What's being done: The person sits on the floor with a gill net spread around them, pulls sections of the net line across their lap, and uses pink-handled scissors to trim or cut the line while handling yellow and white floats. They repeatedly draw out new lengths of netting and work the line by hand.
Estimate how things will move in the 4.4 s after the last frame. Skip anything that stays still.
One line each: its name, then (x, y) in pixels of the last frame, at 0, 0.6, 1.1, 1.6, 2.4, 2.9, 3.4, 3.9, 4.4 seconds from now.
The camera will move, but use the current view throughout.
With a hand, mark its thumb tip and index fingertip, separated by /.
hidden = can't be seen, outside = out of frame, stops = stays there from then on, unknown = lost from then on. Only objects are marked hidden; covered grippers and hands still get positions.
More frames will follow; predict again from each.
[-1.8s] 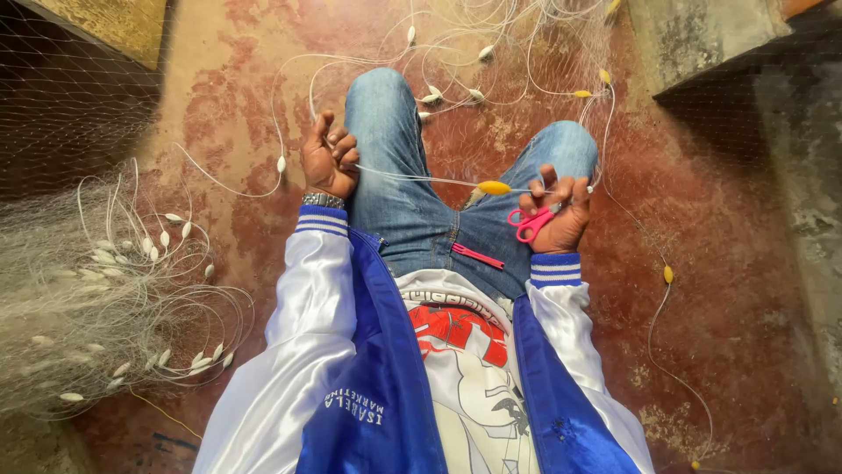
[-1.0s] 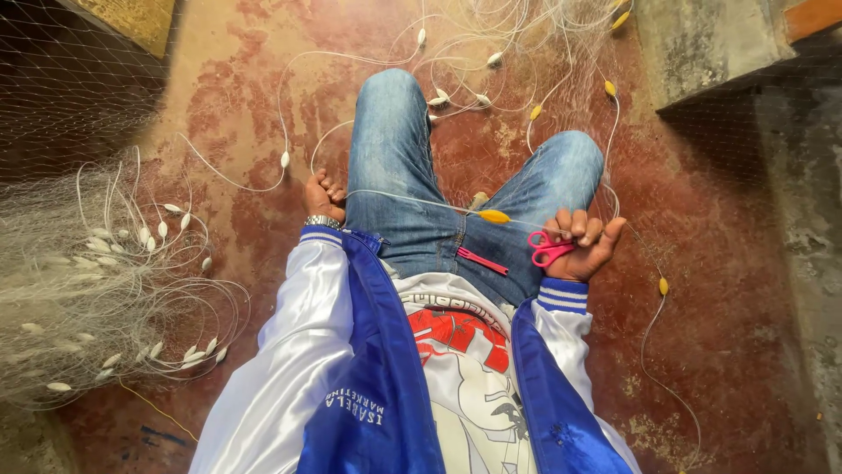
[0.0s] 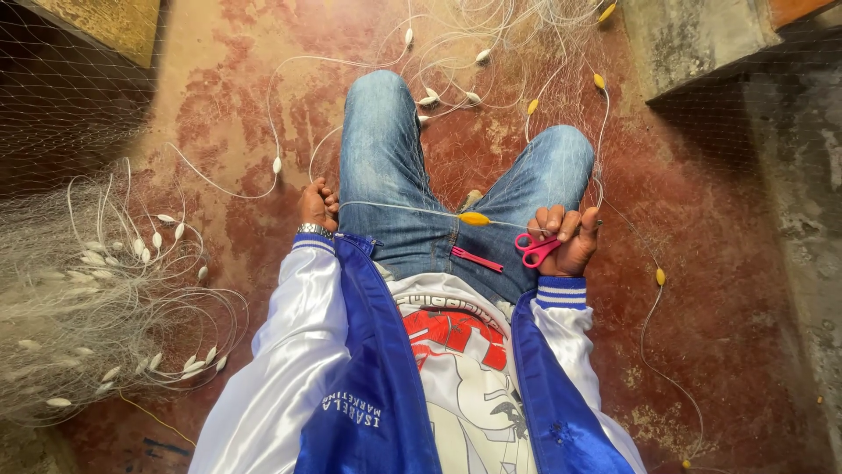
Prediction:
pink-handled scissors: (545, 248) (539, 240) (537, 239) (542, 242) (650, 305) (619, 292) (617, 296) (617, 294) (614, 278)
gill net with white line and yellow floats: (441, 213) (469, 197) (480, 203) (475, 204) (489, 238) (471, 239) (470, 238) (469, 236) (469, 217)
left hand: (324, 181)/(323, 180) (422, 188)/(437, 199) (466, 203)/(476, 193) (422, 148)/(439, 178) (296, 124)/(321, 145) (281, 150)/(301, 164) (278, 153)/(303, 164) (278, 153)/(302, 164) (272, 147)/(297, 158)
right hand: (597, 210)/(567, 241) (564, 199)/(539, 200) (551, 200)/(526, 208) (566, 202)/(546, 202) (700, 294)/(696, 295) (663, 277)/(657, 274) (666, 281)/(652, 264) (660, 280)/(647, 278) (671, 263)/(652, 247)

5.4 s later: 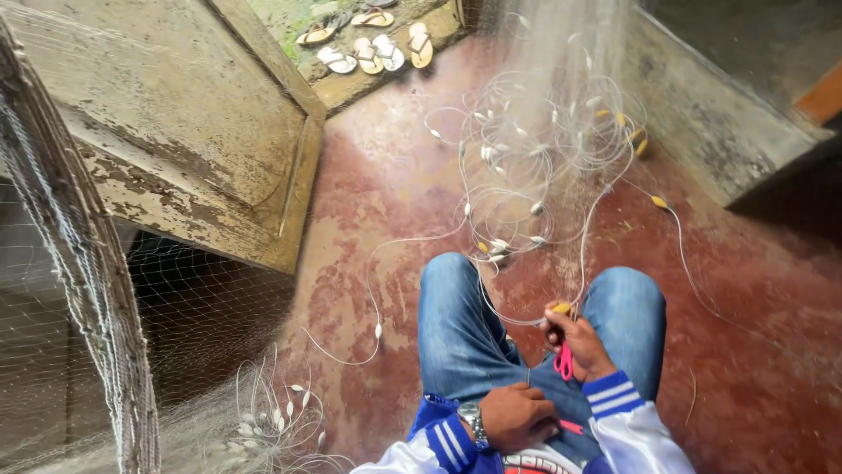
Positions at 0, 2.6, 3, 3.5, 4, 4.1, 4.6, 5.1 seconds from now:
pink-handled scissors: (564, 355) (550, 334) (555, 328) (546, 333) (552, 305) (551, 299) (552, 317) (539, 355)
pink netting needle: (566, 425) hidden (538, 338) hidden hidden hidden hidden hidden
gill net with white line and yellow floats: (560, 309) (545, 291) (556, 286) (549, 287) (559, 273) (557, 268) (557, 301) (546, 333)
left hand: (555, 429)/(552, 421) (576, 365)/(578, 357) (531, 346)/(526, 337) (541, 368)/(532, 367) (532, 375)/(530, 375) (534, 385)/(537, 376) (538, 422)/(536, 412) (557, 383)/(555, 364)
right hand: (547, 312)/(548, 310) (529, 294)/(532, 292) (542, 283)/(547, 286) (533, 285)/(537, 287) (547, 267)/(545, 272) (545, 268)/(544, 273) (545, 297)/(542, 302) (539, 335)/(532, 333)

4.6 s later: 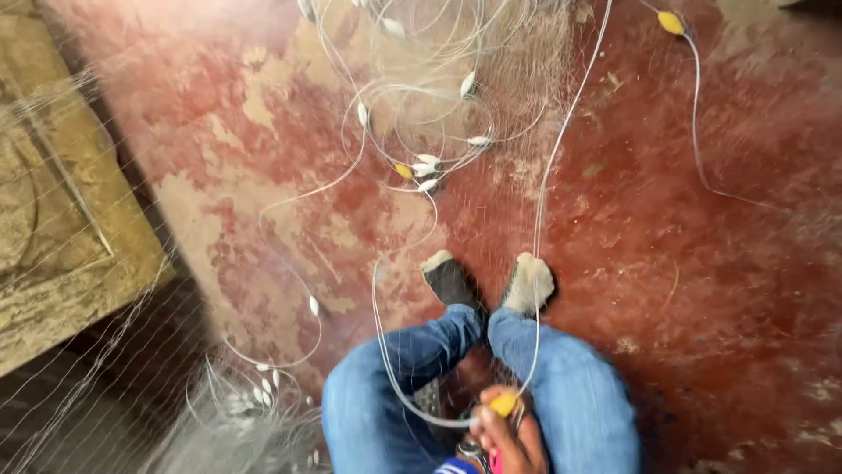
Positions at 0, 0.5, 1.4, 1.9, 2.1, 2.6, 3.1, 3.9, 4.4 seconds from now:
pink-handled scissors: (497, 456) outside outside outside outside outside outside outside outside
gill net with white line and yellow floats: (503, 404) (493, 467) outside outside outside outside outside outside outside
left hand: (502, 472)/(499, 439) outside/(512, 429) outside outside outside outside outside outside outside
right hand: (485, 410)/(483, 400) outside/(475, 460) outside outside outside outside outside outside outside

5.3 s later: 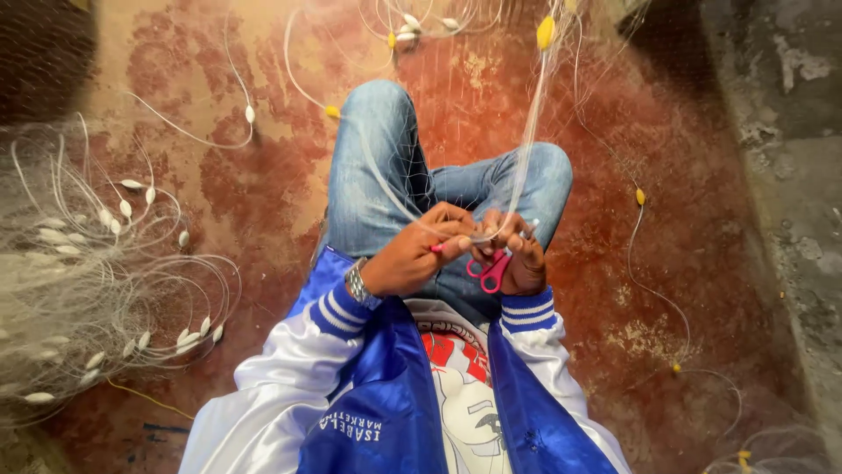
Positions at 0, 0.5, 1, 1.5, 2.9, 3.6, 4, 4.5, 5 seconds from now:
pink-handled scissors: (499, 265) (535, 178) (554, 160) (627, 185) (612, 246) (613, 250) (608, 252) (628, 256) (624, 257)
pink netting needle: (441, 246) (453, 373) (450, 369) (409, 297) (213, 207) (208, 203) (204, 206) (220, 202) (219, 205)
gill net with white line and yellow floats: (484, 237) (540, 366) (550, 314) (566, 266) (428, 202) (432, 198) (431, 198) (454, 203) (451, 205)
left hand: (469, 244)/(482, 250) (486, 398)/(479, 391) (480, 401)/(484, 403) (448, 302)/(434, 311) (175, 183)/(182, 173) (169, 181)/(168, 175) (168, 181)/(169, 177) (181, 173)/(190, 164) (184, 175)/(193, 165)
right hand: (507, 237)/(504, 233) (595, 115)/(554, 98) (612, 78)/(574, 71) (721, 138)/(714, 118) (680, 215)/(677, 205) (675, 216)/(670, 211) (670, 216)/(665, 210) (694, 226)/(689, 216) (688, 227)/(689, 218)

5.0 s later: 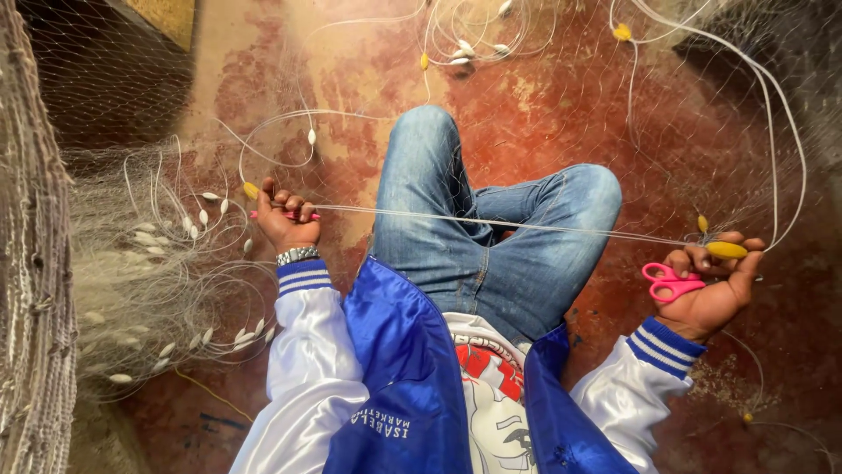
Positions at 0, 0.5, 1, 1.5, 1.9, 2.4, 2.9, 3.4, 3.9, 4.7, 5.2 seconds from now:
pink-handled scissors: (682, 284) (681, 284) (661, 284) (531, 258) (501, 217) (692, 140) (716, 208) (779, 208) outside (833, 286) (738, 248)
pink netting needle: (286, 216) (278, 210) (291, 198) (416, 200) (418, 162) (255, 55) (300, 52) (284, 68) (294, 124) (306, 87) (287, 83)
gill net with white line and yellow floats: (497, 222) (488, 225) (498, 172) (535, 196) (485, 159) (516, 58) (556, 103) (602, 109) (653, 125) (571, 137) (539, 150)
left hand: (259, 189)/(268, 181) (252, 181)/(259, 175) (280, 166)/(295, 160) (434, 191)/(463, 177) (446, 151)/(485, 131) outside outside/(305, 6) (247, 5)/(280, 9) (238, 76)/(271, 72) (274, 46)/(301, 49) (253, 35)/(282, 38)
right hand: (756, 255)/(757, 245) (759, 256)/(760, 250) (724, 260)/(737, 240) (561, 198)/(570, 190) (518, 152)/(519, 148) (757, 84)/(765, 96) (796, 174)/(787, 184) outside outside outside unknown

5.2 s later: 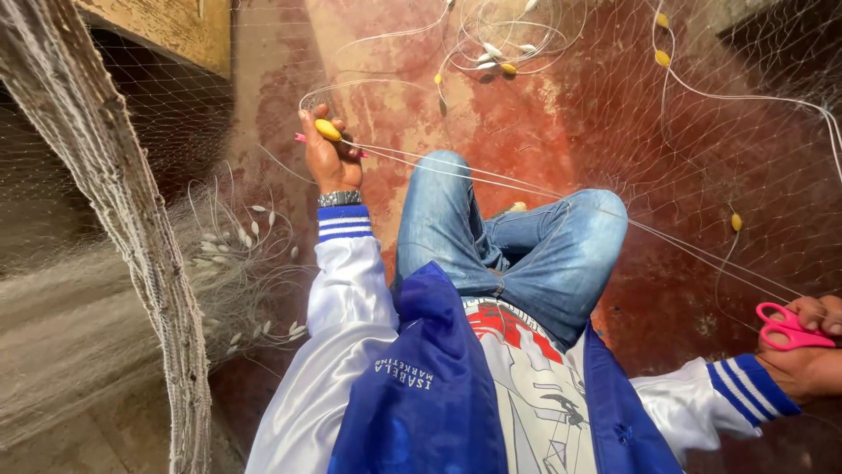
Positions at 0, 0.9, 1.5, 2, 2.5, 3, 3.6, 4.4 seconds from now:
pink-handled scissors: (734, 314) (566, 257) (703, 255) (749, 290) (748, 314) (749, 315) (713, 304) (567, 301)
pink netting needle: (329, 146) (503, 213) (381, 158) (312, 139) (361, 116) (362, 117) (346, 122) (495, 239)
gill net with white line and yellow floats: (559, 196) (571, 208) (578, 181) (585, 185) (600, 186) (608, 180) (612, 166) (583, 242)
left hand: (298, 111)/(323, 107) (538, 213)/(554, 180) (366, 120)/(384, 120) (293, 97)/(303, 94) (346, 79)/(355, 76) (349, 82)/(357, 77) (336, 81)/(343, 77) (522, 235)/(537, 235)

